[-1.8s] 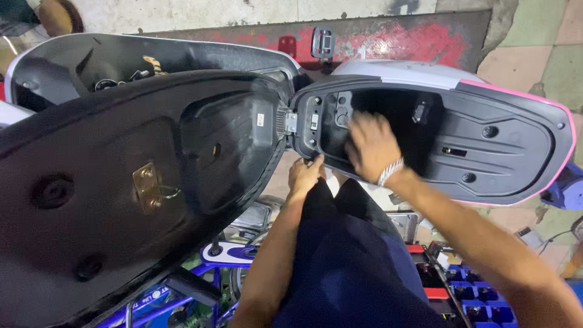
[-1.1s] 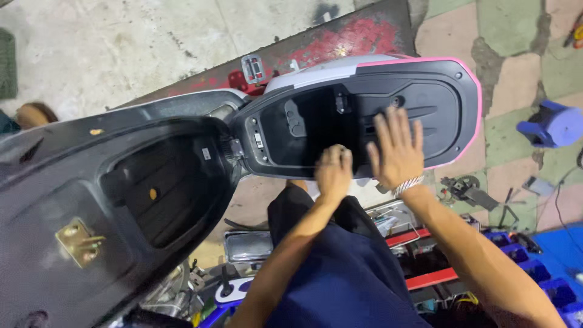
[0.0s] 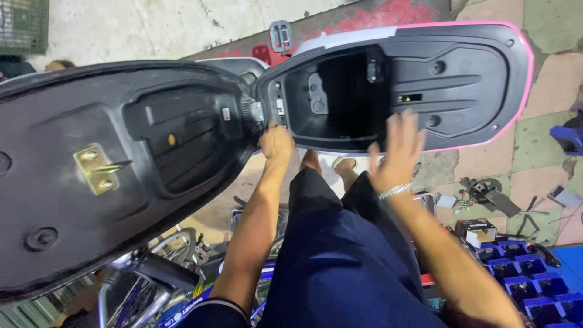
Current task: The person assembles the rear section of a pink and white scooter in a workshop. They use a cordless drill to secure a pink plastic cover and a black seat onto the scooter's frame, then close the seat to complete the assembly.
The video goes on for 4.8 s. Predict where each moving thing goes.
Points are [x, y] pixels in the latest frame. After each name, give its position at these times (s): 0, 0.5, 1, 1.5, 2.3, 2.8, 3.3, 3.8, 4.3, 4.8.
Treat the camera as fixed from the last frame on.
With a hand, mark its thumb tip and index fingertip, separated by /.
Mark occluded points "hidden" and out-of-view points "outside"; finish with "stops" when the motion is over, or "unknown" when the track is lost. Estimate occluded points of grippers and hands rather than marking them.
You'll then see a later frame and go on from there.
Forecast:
orange and black cordless drill: [399, 172] [399, 172] [399, 172] [399, 172] [399, 172] [399, 172] [401, 161] [379, 199] [333, 206] [327, 206]
left hand: [286, 130]/[283, 130] [284, 126]/[287, 130] [291, 107]/[279, 90] [292, 114]/[281, 90] [381, 157]/[383, 147] [413, 203]/[412, 197] [350, 208]/[350, 202] [286, 185]/[287, 186] [275, 115]/[278, 116] [218, 119]/[219, 121]
right hand: [373, 147]/[394, 117] [339, 178]/[346, 149] [326, 172]/[328, 144] [325, 172]/[326, 145] [369, 203]/[369, 194] [399, 203]/[402, 199] [403, 169]/[415, 167] [394, 185]/[376, 190] [311, 217]/[316, 204] [311, 214]/[316, 211]

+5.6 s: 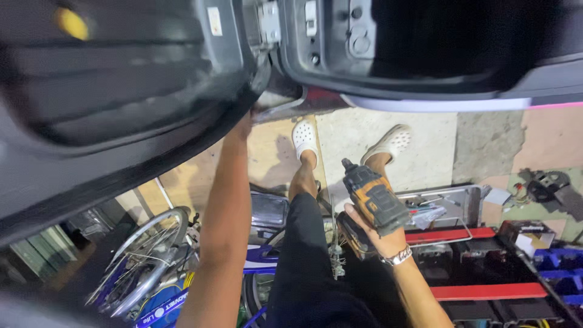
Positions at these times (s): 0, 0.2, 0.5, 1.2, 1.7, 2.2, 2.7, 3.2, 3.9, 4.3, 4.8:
orange and black cordless drill: [373, 204] [398, 216] [497, 233] [550, 200] [398, 120] [363, 105] [358, 74] [373, 72] [375, 86] [383, 85] [374, 77]
long metal driver bit: hidden [270, 122] [388, 178] [395, 139] [323, 86] [310, 63] [307, 52] [304, 40] [309, 49] [307, 51] [302, 44]
black hinged scooter seat: [109, 96] [109, 96] [109, 96] [109, 96] [109, 96] [109, 96] [109, 96] [109, 96] [78, 120] [97, 143] [117, 161]
left hand: [246, 92]/[248, 93] [286, 153]/[288, 142] [384, 170]/[388, 165] [447, 148]/[442, 154] [339, 84]/[343, 80] [312, 79]/[314, 71] [262, 88]/[284, 82] [276, 66]/[281, 69] [260, 113]/[250, 113] [269, 129]/[272, 129] [272, 134]/[273, 138]
right hand: [349, 211]/[358, 200] [374, 222]/[383, 212] [462, 242]/[464, 238] [505, 223]/[509, 199] [412, 149]/[404, 111] [348, 107]/[355, 85] [322, 86]/[328, 74] [336, 100]/[340, 71] [347, 101]/[354, 74] [351, 96]/[358, 69] [342, 92]/[333, 47]

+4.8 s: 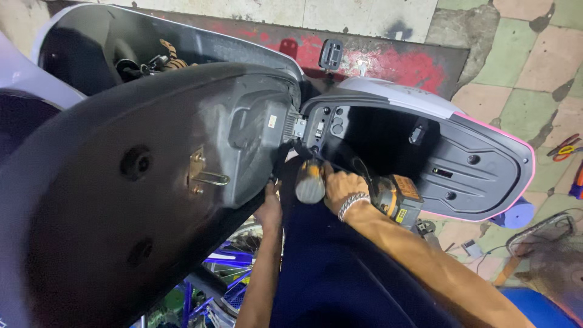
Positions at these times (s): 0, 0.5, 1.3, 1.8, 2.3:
orange and black cordless drill: [348, 190] [350, 191] [352, 187] [354, 182] [364, 176]
long metal driver bit: [314, 154] [313, 155] [315, 156] [320, 158] [336, 128]
black hinged scooter seat: [159, 187] [159, 189] [180, 184] stops
left hand: [270, 183]/[268, 183] [269, 181]/[263, 179] [285, 181]/[286, 187] [305, 175]/[307, 166] [332, 152]/[321, 138]
right hand: [330, 193]/[332, 163] [331, 192]/[339, 180] [333, 182]/[337, 176] [332, 179]/[335, 174] [347, 173]/[353, 158]

